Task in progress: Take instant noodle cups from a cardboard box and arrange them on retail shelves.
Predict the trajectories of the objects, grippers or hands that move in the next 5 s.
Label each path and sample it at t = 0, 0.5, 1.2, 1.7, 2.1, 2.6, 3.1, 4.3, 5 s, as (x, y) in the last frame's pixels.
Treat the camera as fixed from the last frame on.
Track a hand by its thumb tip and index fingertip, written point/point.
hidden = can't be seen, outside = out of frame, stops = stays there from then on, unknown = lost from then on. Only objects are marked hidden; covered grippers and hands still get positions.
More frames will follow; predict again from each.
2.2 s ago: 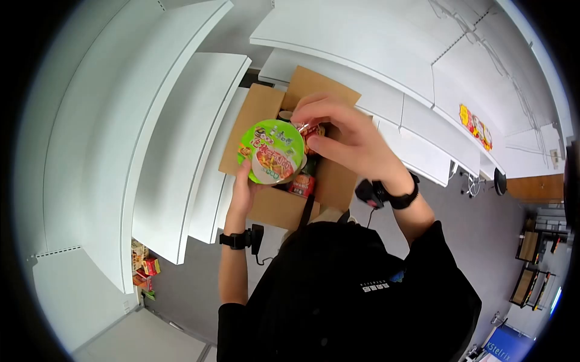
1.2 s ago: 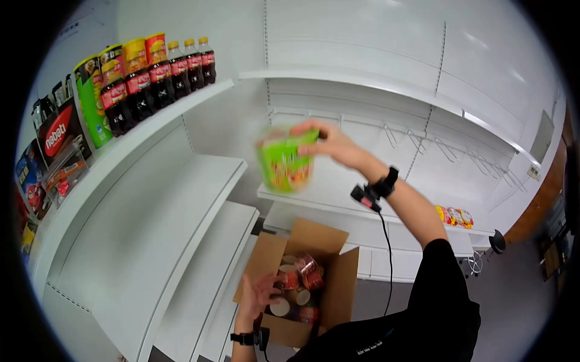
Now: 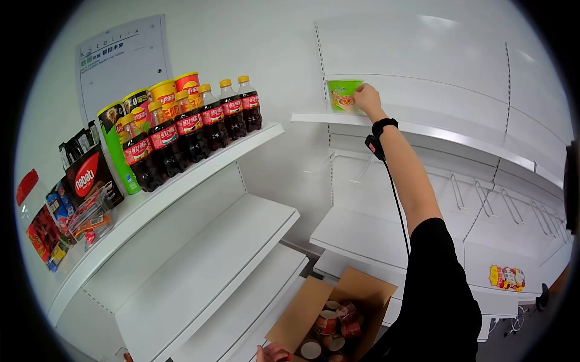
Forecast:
orange noodle cup: (311, 349) (311, 349) (311, 349) (311, 349) (310, 348) (317, 345) (332, 336) (381, 139) (377, 97)
left hand: (258, 347)/(277, 345) (262, 353)/(280, 352) (310, 353)/(308, 353) (320, 345)/(298, 345) (323, 344)/(297, 345) (323, 344)/(302, 342) (332, 354)/(314, 335) (290, 352)/(282, 341) (280, 346)/(276, 339)
right hand: (354, 93)/(358, 90) (343, 112)/(344, 112) (375, 329)/(369, 330) (392, 333)/(386, 335) (396, 324)/(391, 327) (382, 332)/(376, 337) (353, 328)/(344, 330) (393, 127)/(407, 113) (369, 87)/(389, 84)

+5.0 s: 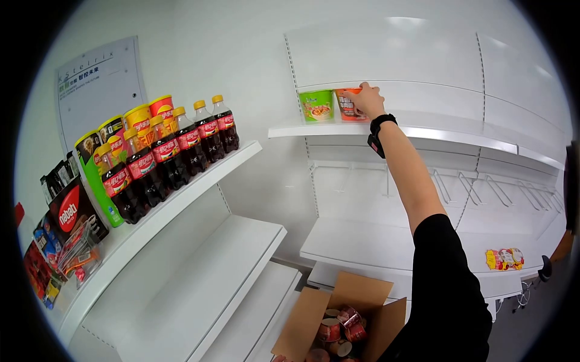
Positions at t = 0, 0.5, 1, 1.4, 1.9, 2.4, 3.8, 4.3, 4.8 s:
maroon noodle cup: (349, 317) (349, 317) (349, 317) (349, 317) (349, 317) (349, 317) (347, 314) (367, 320) (369, 341)

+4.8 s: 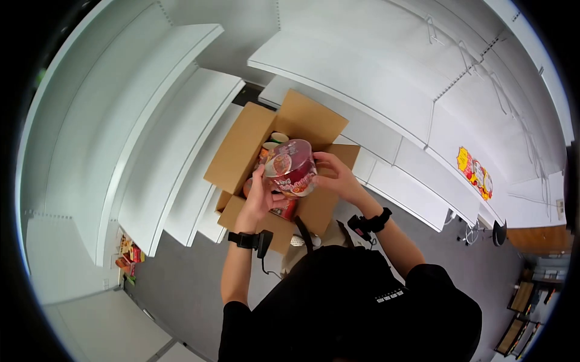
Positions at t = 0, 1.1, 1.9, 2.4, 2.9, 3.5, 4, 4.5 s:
maroon noodle cup: (290, 168) outside hidden hidden hidden hidden hidden hidden
left hand: (261, 165)/(283, 173) (219, 183)/(236, 175) (198, 175)/(205, 169) (199, 174)/(208, 168) (199, 171)/(208, 167) (202, 177)/(211, 173) (199, 187)/(211, 178) (226, 166)/(236, 159)
right hand: (316, 179)/(317, 154) outside unknown

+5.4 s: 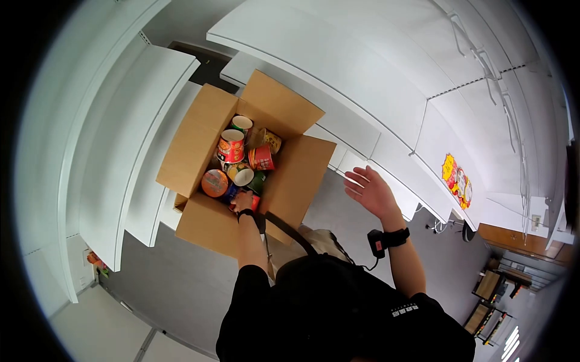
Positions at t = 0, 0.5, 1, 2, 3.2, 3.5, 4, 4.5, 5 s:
red noodle cup: (247, 201) (248, 202) (251, 199) (386, 288) hidden hidden hidden hidden hidden
left hand: (251, 192)/(244, 196) (247, 186)/(227, 201) (249, 186)/(236, 189) (345, 297)/(384, 282) (93, 263)/(41, 210) (104, 212)/(65, 164) unknown
right hand: (370, 169)/(355, 171) (363, 188)/(347, 190) (356, 193)/(340, 194) (411, 260)/(395, 227) unknown

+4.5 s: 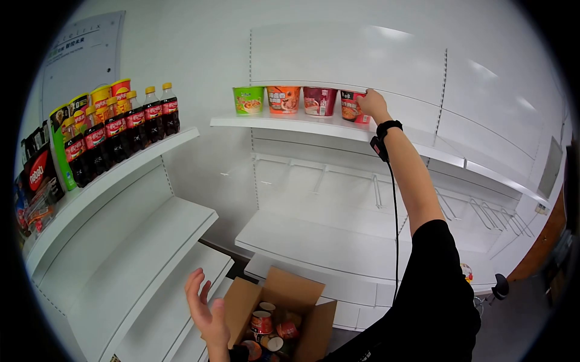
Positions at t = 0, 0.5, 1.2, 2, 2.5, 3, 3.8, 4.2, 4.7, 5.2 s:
red noodle cup: (262, 322) (262, 322) (262, 322) (261, 319) (268, 319) (294, 329) (313, 358) (396, 253) (414, 123) (400, 117)
left hand: (220, 298)/(202, 275) (239, 296)/(226, 278) (273, 349)/(263, 349) (265, 314)/(254, 332) (272, 318)/(259, 330) (295, 346)/(283, 325) outside/(300, 357) (295, 361)/(271, 335) (297, 350)/(278, 327) (295, 342)/(270, 323)
right hand: (359, 98)/(368, 96) (371, 111)/(376, 107) (349, 317)/(342, 319) (346, 295)/(340, 300) (345, 299)/(339, 304) (313, 317)/(312, 311) (322, 350)/(316, 341) (419, 261)/(417, 235) (415, 110)/(426, 106) (409, 106)/(413, 107)

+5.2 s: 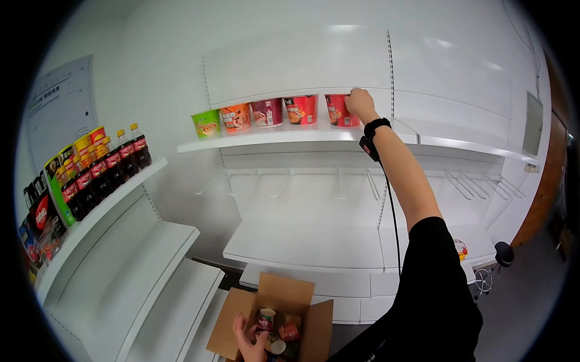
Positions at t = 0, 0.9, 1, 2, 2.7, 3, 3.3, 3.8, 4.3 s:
red noodle cup: (289, 331) (289, 331) (289, 331) (289, 331) (289, 331) (289, 331) (289, 329) (294, 327) (302, 338)
left hand: (265, 334)/(242, 318) (265, 331)/(247, 318) (266, 333)/(248, 319) outside (289, 338)/(274, 341) (294, 326)/(274, 329) (297, 327)/(277, 325) (284, 323)/(285, 331) (282, 341)/(295, 349)
right hand: (347, 97)/(353, 96) (334, 101)/(340, 103) (334, 102)/(338, 101) (327, 321)/(321, 322) (330, 303)/(326, 306) (334, 292)/(331, 295) (357, 290)/(354, 294) (336, 310)/(334, 309) (312, 344)/(305, 329)

